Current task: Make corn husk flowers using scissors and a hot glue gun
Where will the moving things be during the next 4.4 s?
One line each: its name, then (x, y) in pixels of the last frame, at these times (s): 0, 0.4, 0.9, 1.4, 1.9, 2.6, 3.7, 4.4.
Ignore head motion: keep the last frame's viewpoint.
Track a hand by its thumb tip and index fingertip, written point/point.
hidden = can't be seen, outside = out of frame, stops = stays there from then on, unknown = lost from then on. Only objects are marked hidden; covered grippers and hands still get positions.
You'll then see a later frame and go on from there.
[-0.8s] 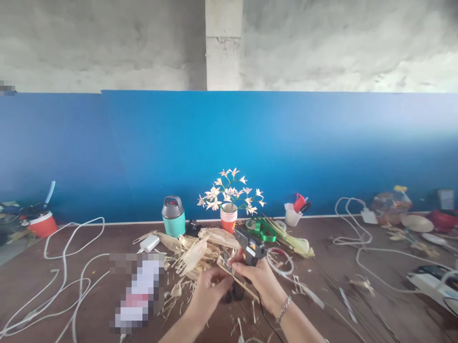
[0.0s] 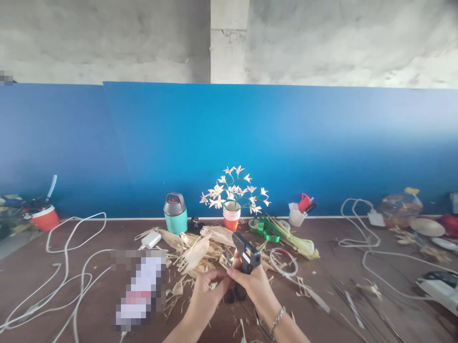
small corn husk flower in progress: (226, 274) (225, 274) (221, 280) (215, 286) hidden hidden hidden (209, 281)
left hand: (233, 276)/(234, 287) (229, 277)/(234, 284) (227, 282)/(233, 289) (229, 280)/(234, 291) (224, 284)/(230, 291) (225, 281)/(230, 289) (225, 280)/(231, 287) (217, 270)/(221, 277)
right hand: (226, 268)/(235, 260) (227, 270)/(233, 261) (226, 267)/(235, 261) (229, 268)/(235, 264) (229, 263)/(239, 263) (232, 262)/(238, 261) (232, 265)/(234, 265) (236, 258)/(237, 257)

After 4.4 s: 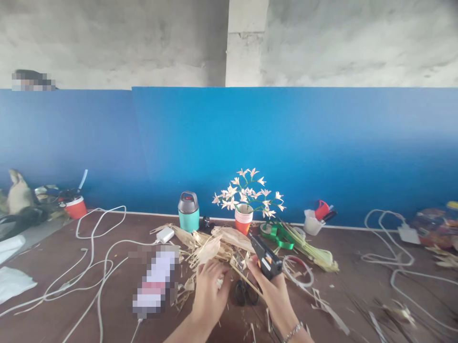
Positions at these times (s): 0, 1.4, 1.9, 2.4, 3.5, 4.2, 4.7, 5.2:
black hot glue gun: (266, 258) (243, 275) hidden hidden (296, 284) (301, 290) stops
small corn husk flower in progress: (220, 281) (218, 264) (219, 263) (220, 261) (214, 251) (210, 251) (217, 258) (217, 259)
left hand: (228, 271)/(232, 278) (220, 263)/(224, 268) (220, 263)/(224, 268) (221, 263)/(225, 266) (214, 255)/(218, 261) (212, 254)/(215, 259) (218, 261)/(221, 266) (216, 261)/(219, 265)
right hand: (249, 262)/(249, 260) (238, 281)/(241, 275) unknown

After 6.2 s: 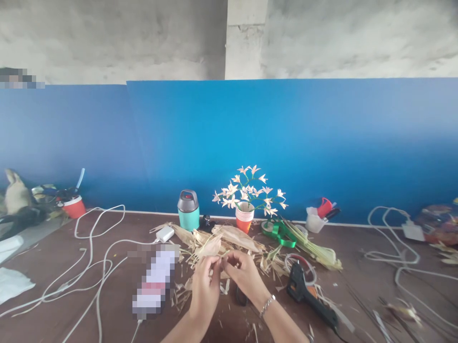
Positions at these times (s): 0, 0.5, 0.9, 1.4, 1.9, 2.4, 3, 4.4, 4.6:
left hand: (219, 261)/(222, 264) (219, 259)/(222, 266) (219, 259)/(222, 266) (221, 260)/(224, 268) (223, 264)/(226, 272) (223, 265)/(228, 271) (225, 267)/(229, 276) (225, 264)/(228, 273) (225, 263)/(229, 271)
right hand: (222, 262)/(223, 268) (226, 257)/(230, 262) (229, 264)/(228, 263) (234, 256)/(229, 259) (234, 258)/(227, 261) (234, 258)/(228, 262) (236, 259)/(228, 258) stops

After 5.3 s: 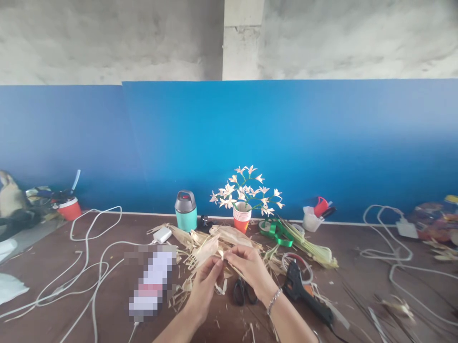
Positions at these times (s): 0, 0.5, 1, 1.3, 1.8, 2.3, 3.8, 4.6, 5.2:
left hand: (221, 260)/(222, 275) (221, 262)/(220, 265) (220, 262)/(223, 263) (222, 263)/(224, 264) (222, 264)/(225, 265) (224, 265)/(225, 269) (223, 265)/(227, 271) (222, 268)/(229, 268) (224, 266)/(229, 272)
right hand: (223, 253)/(225, 261) (224, 254)/(226, 264) (223, 255)/(226, 266) (223, 254)/(225, 265) (222, 254)/(225, 264) (223, 256)/(224, 264) (223, 258)/(218, 252) (224, 258)/(223, 261) (224, 253)/(224, 260)

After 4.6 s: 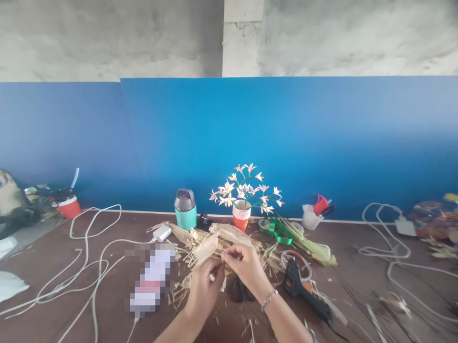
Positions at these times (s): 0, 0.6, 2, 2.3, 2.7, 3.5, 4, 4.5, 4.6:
black hot glue gun: (300, 286) (300, 286) (300, 286) (300, 286) (300, 286) (295, 282) (299, 271) (253, 271) (247, 273)
right hand: (223, 255)/(222, 259) (223, 251)/(224, 258) (225, 253)/(228, 262) (227, 252)/(229, 260) (226, 253)/(227, 260) (318, 298)/(301, 277) (313, 287)/(304, 267) (248, 275)/(248, 271) (240, 279)/(242, 277)

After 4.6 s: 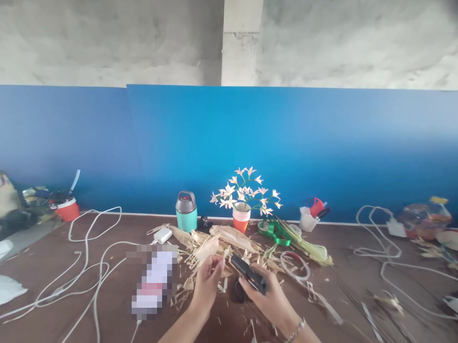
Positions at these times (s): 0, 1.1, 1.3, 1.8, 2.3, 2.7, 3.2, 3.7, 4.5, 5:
black hot glue gun: (248, 272) (246, 277) (249, 273) (259, 287) (293, 279) (296, 283) stops
small corn husk flower in progress: (226, 253) (227, 256) (228, 256) (228, 269) (212, 246) (213, 244) (209, 244) (215, 252) stops
left hand: (226, 259)/(226, 266) (226, 261)/(227, 267) (226, 261)/(227, 268) (229, 269)/(231, 275) (211, 252)/(211, 254) (211, 252)/(210, 254) (208, 250)/(208, 253) (216, 253)/(216, 261) stops
right hand: (242, 280)/(243, 278) (240, 281)/(236, 282) (240, 280)/(240, 281) (259, 297)/(255, 287) (307, 297)/(299, 278) (243, 269)/(237, 275) (218, 266)/(212, 267) (223, 248)/(221, 250) stops

